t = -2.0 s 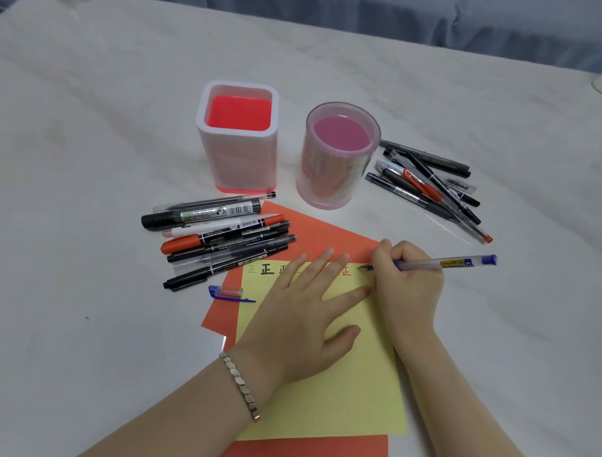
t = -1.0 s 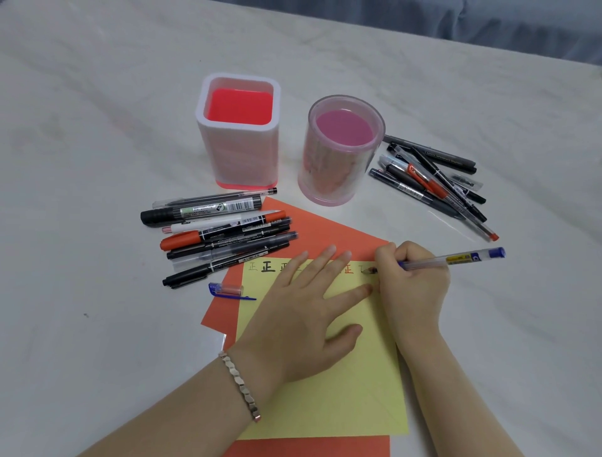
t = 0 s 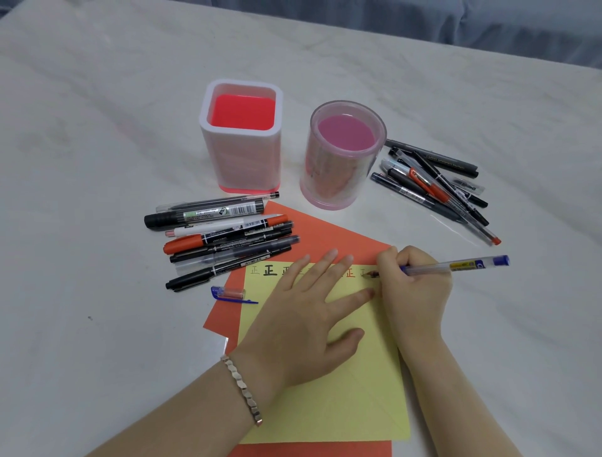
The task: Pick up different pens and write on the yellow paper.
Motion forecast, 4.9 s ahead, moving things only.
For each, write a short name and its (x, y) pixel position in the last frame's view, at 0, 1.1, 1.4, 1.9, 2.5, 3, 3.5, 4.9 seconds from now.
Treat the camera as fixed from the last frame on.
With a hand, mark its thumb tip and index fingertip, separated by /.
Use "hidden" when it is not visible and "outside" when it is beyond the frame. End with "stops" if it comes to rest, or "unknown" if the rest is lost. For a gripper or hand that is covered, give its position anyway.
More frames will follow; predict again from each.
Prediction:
blue gel pen with clear barrel: (435, 268) (503, 316) (468, 325) (470, 346) (460, 347) (481, 363) (361, 258) (228, 225)
clear pen cap with blue clip: (231, 295) (235, 302) (235, 305) (317, 335) (333, 350) (358, 374) hidden (181, 234)
red gel pen with clear barrel: (455, 206) (455, 206) (455, 206) (455, 206) (455, 206) (455, 206) (455, 206) (407, 285)
clear pen cap with red clip: (421, 181) (421, 181) (421, 181) (421, 181) (421, 181) (421, 181) (421, 181) (357, 301)
left hand: (358, 325)/(368, 291) (283, 302)/(291, 276) (228, 303)/(229, 306) (322, 342)/(331, 342) (348, 355)/(365, 366) (390, 379)/(405, 387) (316, 270)/(322, 268) (378, 305)/(378, 294)
right hand: (388, 249)/(394, 281) (426, 271)/(430, 315) (391, 286)/(401, 328) (382, 332)/(382, 333) (380, 348)/(389, 360) (438, 308)/(422, 369) (380, 273)/(386, 269) (381, 260)/(391, 293)

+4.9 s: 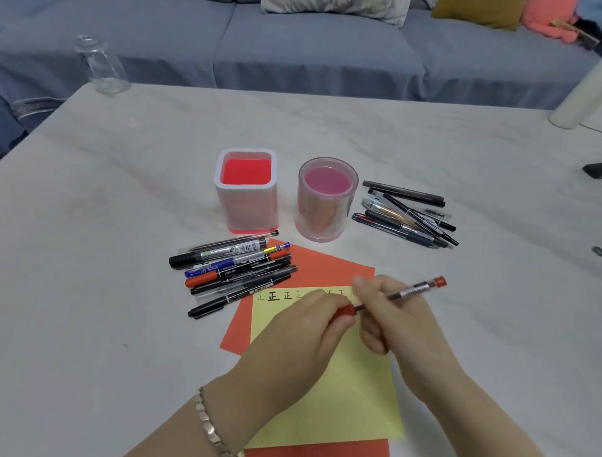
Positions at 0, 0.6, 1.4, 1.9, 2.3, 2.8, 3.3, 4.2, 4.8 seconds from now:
red gel pen with clear barrel: (388, 299) (461, 302) (428, 276) (422, 283) (420, 283) (423, 282) (425, 283) (425, 281) (429, 303)
clear pen cap with red clip: (344, 312) (299, 320) (256, 327) (256, 327) (256, 327) (256, 327) (256, 327) (256, 327) hidden
left hand: (357, 310)/(360, 305) (274, 306)/(297, 289) (360, 342)/(366, 313) (361, 343)/(367, 314) (361, 342)/(367, 313) (361, 342)/(367, 312) (361, 342)/(368, 312) (360, 343)/(368, 313) (320, 323)/(319, 304)
right hand: (355, 274)/(367, 300) (414, 272)/(431, 291) (385, 255)/(393, 289) (381, 270)/(389, 297) (381, 271)/(388, 296) (382, 275)/(392, 298) (385, 274)/(391, 297) (387, 278)/(396, 299) (376, 280)/(393, 306)

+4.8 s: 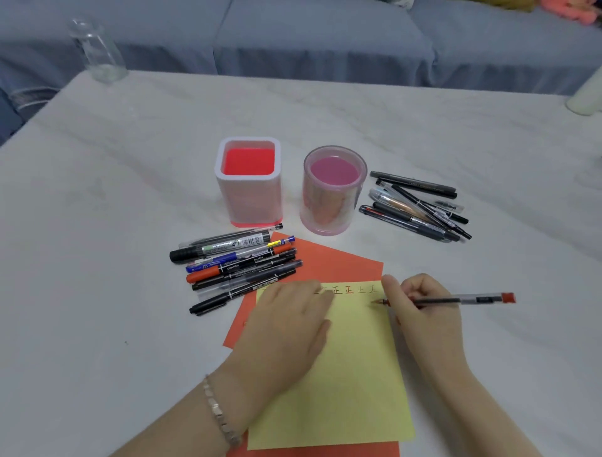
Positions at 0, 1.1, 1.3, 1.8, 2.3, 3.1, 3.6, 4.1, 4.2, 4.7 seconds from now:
red gel pen with clear barrel: (444, 301) (409, 333) (411, 334) (441, 320) (223, 257) (230, 261) stops
clear pen cap with red clip: hidden (291, 314) (305, 322) (366, 332) (199, 264) (189, 271) stops
dark multicolor click pen: (404, 224) (404, 224) (404, 224) (404, 224) (399, 222) (418, 277) (390, 307) (391, 306) (391, 307) (411, 292)
yellow paper sheet: (325, 362) (325, 362) (325, 362) (325, 362) (325, 362) (362, 366) (365, 355) stops
left hand: (326, 321)/(325, 300) (306, 326)/(298, 311) (317, 320)/(318, 316) (387, 300)/(380, 347) (202, 266)/(205, 261) (310, 363)/(315, 317) (312, 351)/(316, 311) (312, 351)/(317, 309) (311, 351)/(317, 308) (305, 360)/(312, 317)
right hand: (385, 275)/(404, 302) (432, 300)/(342, 305) (397, 294)/(349, 326) (408, 297)/(427, 326) (405, 224)/(401, 214) (410, 244)/(386, 240) (401, 232)/(359, 266) (393, 243)/(349, 256) (385, 251)/(350, 255) (412, 244)/(389, 294)

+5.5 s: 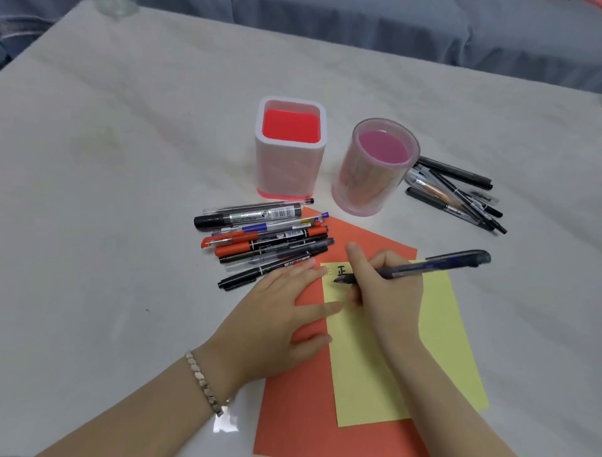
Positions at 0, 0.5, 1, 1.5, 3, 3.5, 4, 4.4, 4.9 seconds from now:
dark multicolor click pen: (412, 269) (406, 278) (405, 277) (406, 275) (405, 277) (457, 275) (441, 298) (419, 311) (420, 310)
right hand: (351, 243)/(363, 280) (352, 260)/(361, 288) (352, 261)/(359, 288) (353, 266)/(362, 290) (351, 264)/(361, 292) (389, 239)/(391, 271) (414, 260)/(401, 238) (424, 266)/(385, 275) (416, 258)/(385, 282)

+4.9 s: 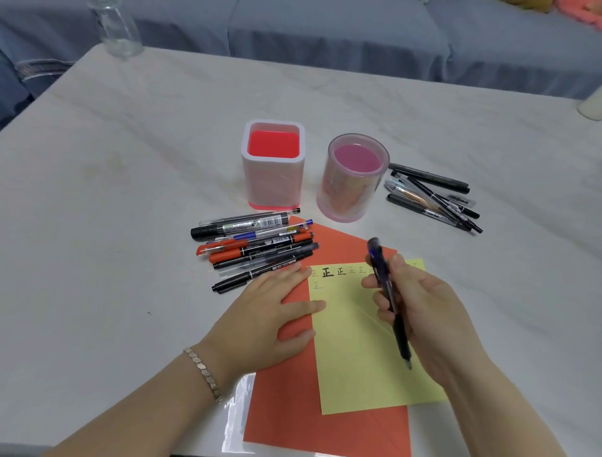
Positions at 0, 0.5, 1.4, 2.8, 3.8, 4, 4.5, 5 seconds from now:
dark multicolor click pen: (391, 302) (272, 209) stops
black and silver rollerball pen: (429, 213) (429, 213) (425, 224) (483, 272) (377, 273) stops
black pen cap: (402, 203) (402, 203) (400, 209) (309, 280) (257, 281) stops
left hand: (312, 329)/(322, 306) (312, 329)/(324, 306) (312, 328)/(323, 303) (330, 275)/(322, 277) (322, 328)/(333, 299) stops
right hand: (381, 254)/(356, 277) (281, 209)/(267, 209) (426, 217)/(430, 217) (453, 248)/(442, 270) (345, 256)/(352, 284) (343, 260)/(350, 287) stops

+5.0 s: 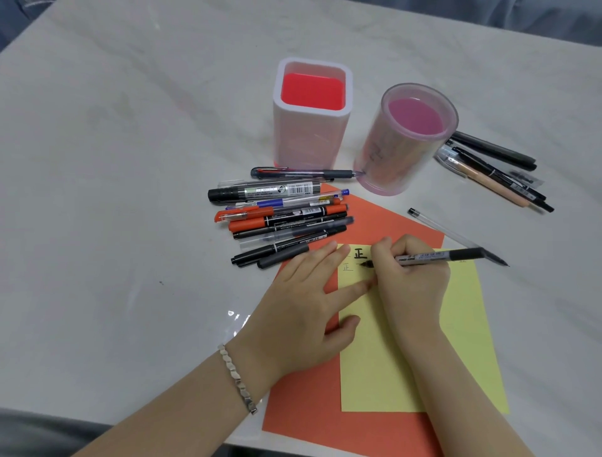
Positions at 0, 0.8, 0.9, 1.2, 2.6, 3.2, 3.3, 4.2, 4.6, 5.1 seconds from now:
black and silver rollerball pen: (422, 258) (426, 260) (423, 259) (424, 259) (521, 306) (591, 345) (577, 343) (517, 332) (276, 183) (276, 193)
black pen cap: (283, 256) (283, 256) (283, 256) (283, 256) (291, 259) (370, 295) (378, 299) hidden hidden hidden
left hand: (354, 313)/(367, 281) (354, 313)/(366, 282) (354, 313)/(367, 281) (354, 313)/(367, 281) (298, 263)/(294, 258) (386, 298)/(409, 296) (396, 303)/(421, 303) (490, 341)/(479, 362) (268, 190)/(272, 182) (353, 312)/(357, 276)
right hand: (384, 242)/(389, 270) (384, 240)/(392, 272) (383, 242)/(390, 272) (383, 245)/(389, 273) (450, 270)/(475, 304) outside/(489, 294) outside/(494, 304) (466, 302)/(496, 343) (472, 229)/(452, 205) (445, 234)/(446, 230)

